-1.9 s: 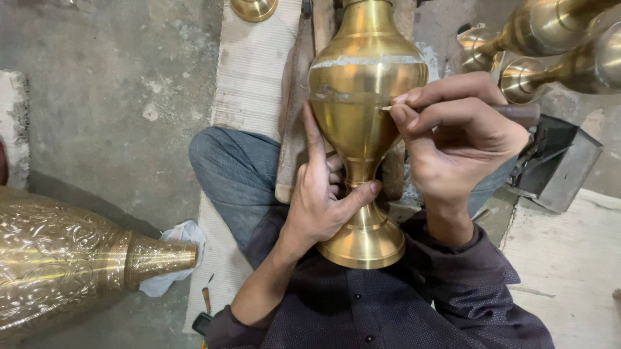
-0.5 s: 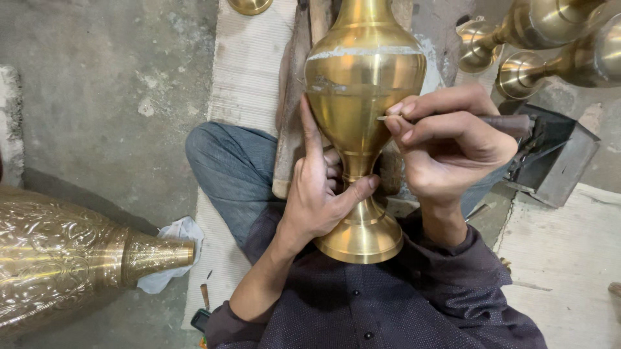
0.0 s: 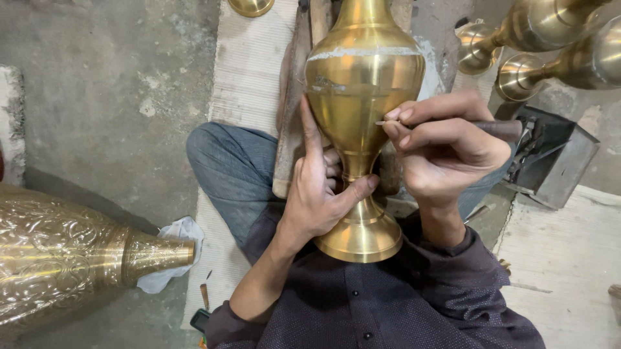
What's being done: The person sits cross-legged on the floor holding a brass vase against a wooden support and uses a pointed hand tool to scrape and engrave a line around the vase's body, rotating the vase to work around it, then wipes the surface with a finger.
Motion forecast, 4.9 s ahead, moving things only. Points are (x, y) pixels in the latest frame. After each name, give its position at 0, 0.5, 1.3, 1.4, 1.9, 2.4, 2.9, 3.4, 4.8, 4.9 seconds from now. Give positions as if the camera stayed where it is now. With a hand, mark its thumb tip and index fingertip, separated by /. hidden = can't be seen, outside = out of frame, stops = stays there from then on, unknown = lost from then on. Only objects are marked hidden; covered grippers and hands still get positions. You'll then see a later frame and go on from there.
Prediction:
brass vase with fluted rim: (364, 89) (364, 88) (365, 88) (364, 89) (365, 89) (365, 89) (363, 87) (365, 124) (395, 125) (396, 129)
pointed engraving tool with brown handle: (451, 126) (449, 127) (446, 137) (445, 138) (442, 142) (440, 150) (454, 159) (474, 200) hidden hidden
left hand: (373, 176)/(295, 98) (373, 175)/(295, 97) (371, 176)/(294, 97) (372, 177)/(295, 97) (371, 177)/(296, 98) (372, 178)/(297, 98) (365, 181)/(297, 99) (366, 205)/(302, 136) (410, 162)/(373, 99) (412, 162)/(379, 110)
right hand: (389, 118)/(407, 137) (386, 116)/(407, 137) (385, 130)/(404, 148) (384, 129)/(404, 147) (385, 132)/(402, 152) (385, 142)/(400, 160) (404, 161)/(422, 172) (451, 201)/(458, 190) (435, 212)/(448, 200) (438, 210)/(448, 203)

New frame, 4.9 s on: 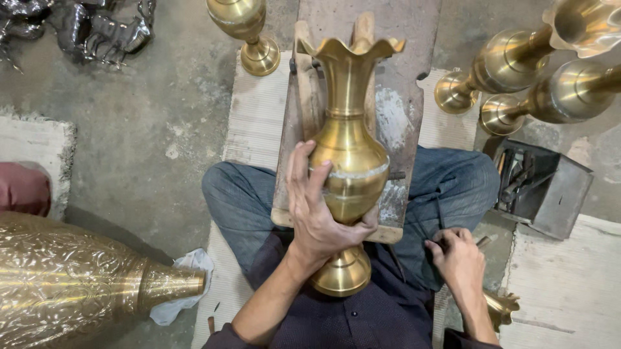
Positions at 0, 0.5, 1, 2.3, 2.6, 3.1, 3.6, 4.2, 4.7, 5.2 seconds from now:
brass vase with fluted rim: (347, 173) (345, 170) (347, 158) (342, 145) (341, 144) (342, 143) (341, 145) (320, 140) (297, 137) (287, 137)
black metal dividers: (443, 225) (479, 218) (475, 166) (451, 135) (450, 134) (445, 134) (439, 135) (382, 129) (341, 117) (349, 123)
left hand: (371, 198)/(324, 160) (370, 199)/(323, 161) (383, 187)/(331, 142) (378, 174)/(382, 151) (378, 171)/(381, 149) (380, 169)/(381, 150) (378, 170)/(379, 151) (369, 180)/(281, 148) (344, 189)/(242, 134) (336, 195)/(230, 133)
right hand: (427, 244)/(437, 237) (494, 208)/(489, 188) (492, 166)/(498, 139) (446, 163)/(437, 102) (447, 160)/(435, 100) (445, 161)/(431, 99) (436, 159)/(418, 102) (426, 140)/(348, 140) (365, 118)/(313, 142) (361, 137)/(325, 145)

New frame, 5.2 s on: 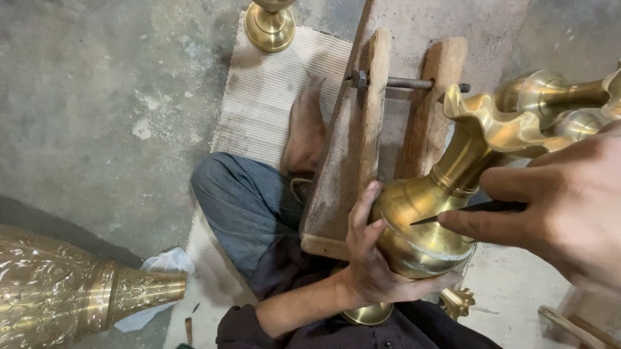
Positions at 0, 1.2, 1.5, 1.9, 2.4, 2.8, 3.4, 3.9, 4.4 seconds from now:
brass vase with fluted rim: (424, 223) (421, 217) (424, 219) (444, 235) (486, 248) (483, 230) (487, 218) (475, 218) (466, 220)
black metal dividers: (477, 209) (479, 214) (478, 230) (496, 255) (554, 254) hidden hidden hidden hidden
left hand: (458, 283)/(381, 225) (455, 272)/(383, 217) (457, 274)/(385, 216) (473, 285)/(418, 231) (490, 275)/(513, 256) (494, 264)/(513, 242) (500, 245)/(514, 232) (493, 246)/(501, 232) (473, 238)/(491, 232)
right hand: (494, 232)/(439, 222) (500, 246)/(440, 217) (518, 245)/(455, 202) (564, 262)/(502, 235) (579, 314)/(521, 241) (579, 224)/(536, 229) (602, 212)/(588, 195) (593, 207)/(582, 190) (595, 206)/(594, 182)

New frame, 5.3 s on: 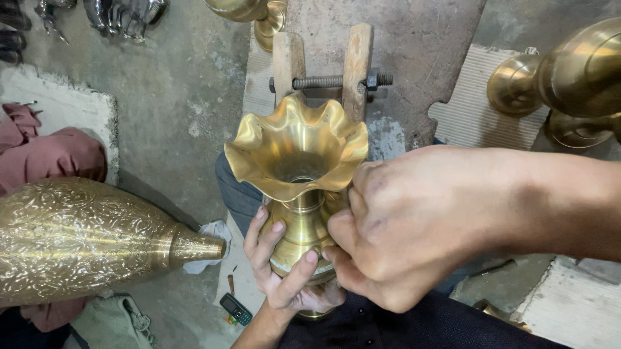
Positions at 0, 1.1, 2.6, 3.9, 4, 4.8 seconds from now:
brass vase with fluted rim: (304, 234) (276, 259) (260, 263) (274, 254) (273, 253) (255, 249)
pointed engraving tool with brown handle: hidden hidden hidden (359, 309) (348, 309) (274, 280)
black metal dividers: hidden (482, 258) (440, 252) hidden hidden hidden
left hand: (344, 275)/(314, 255) (265, 299)/(246, 233) (287, 300)/(217, 266) (302, 297)/(226, 239) (301, 295)/(224, 238) (287, 283)/(202, 238)
right hand: (388, 238)/(370, 215) (455, 257)/(494, 241) (390, 274)/(414, 274) (352, 326)/(390, 287) (339, 317)/(352, 299) (251, 269)/(267, 248)

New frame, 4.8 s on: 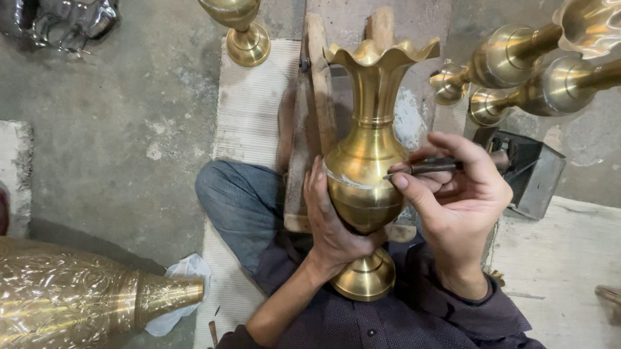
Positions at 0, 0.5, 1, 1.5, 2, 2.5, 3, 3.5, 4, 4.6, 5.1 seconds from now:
brass vase with fluted rim: (367, 182) (368, 184) (371, 185) (372, 187) (375, 185) (374, 188) (374, 189) (375, 189) (374, 188) (376, 192) (379, 194)
pointed engraving tool with brown handle: (445, 166) (448, 170) (453, 175) (453, 177) (470, 173) (456, 178) (457, 181) (457, 182) (457, 183) (460, 196) (462, 201)
left hand: (389, 222)/(322, 173) (389, 222)/(328, 180) (394, 222)/(331, 182) (395, 224)/(331, 183) (396, 220)/(333, 184) (402, 226)/(334, 183) (400, 226)/(336, 184) (400, 229)/(336, 185) (402, 231)/(336, 187) (399, 226)/(336, 191) (397, 231)/(336, 192)
right hand: (403, 176)/(432, 137) (404, 178)/(416, 157) (405, 177)/(416, 177) (403, 176)/(421, 190) (427, 175)/(449, 188) (405, 177)/(420, 188) (406, 182)/(423, 192) (406, 183)/(421, 196) (403, 183)/(420, 192) (407, 195)/(423, 209) (411, 198)/(425, 211)

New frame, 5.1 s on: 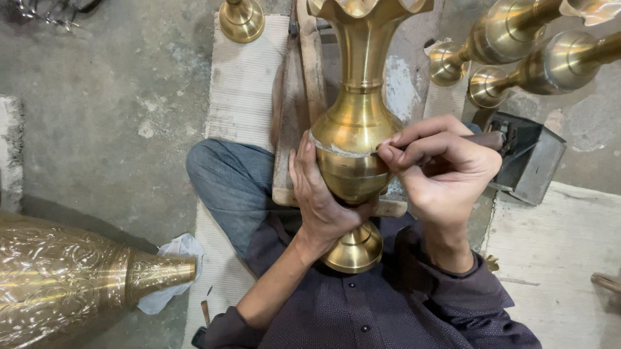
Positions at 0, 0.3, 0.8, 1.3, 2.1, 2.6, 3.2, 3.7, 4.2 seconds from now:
brass vase with fluted rim: (356, 150) (357, 151) (358, 153) (359, 158) (351, 129) (348, 124) stops
pointed engraving tool with brown handle: (437, 146) (437, 148) (437, 160) (439, 172) (431, 118) (425, 118) (424, 120) (424, 127) (424, 132)
left hand: (377, 193)/(309, 143) (378, 194)/(309, 141) (380, 197)/(310, 147) (379, 200)/(309, 152) (378, 182)/(298, 114) (377, 175)/(293, 109) (370, 177)/(291, 109) stops
right hand: (385, 146)/(399, 159) (384, 148)/(399, 161) (385, 157)/(399, 170) (387, 167)/(402, 179) (375, 112)/(389, 127) (372, 117)/(387, 131) (371, 114)/(386, 132) (371, 124)/(386, 136) (372, 125)/(387, 139)

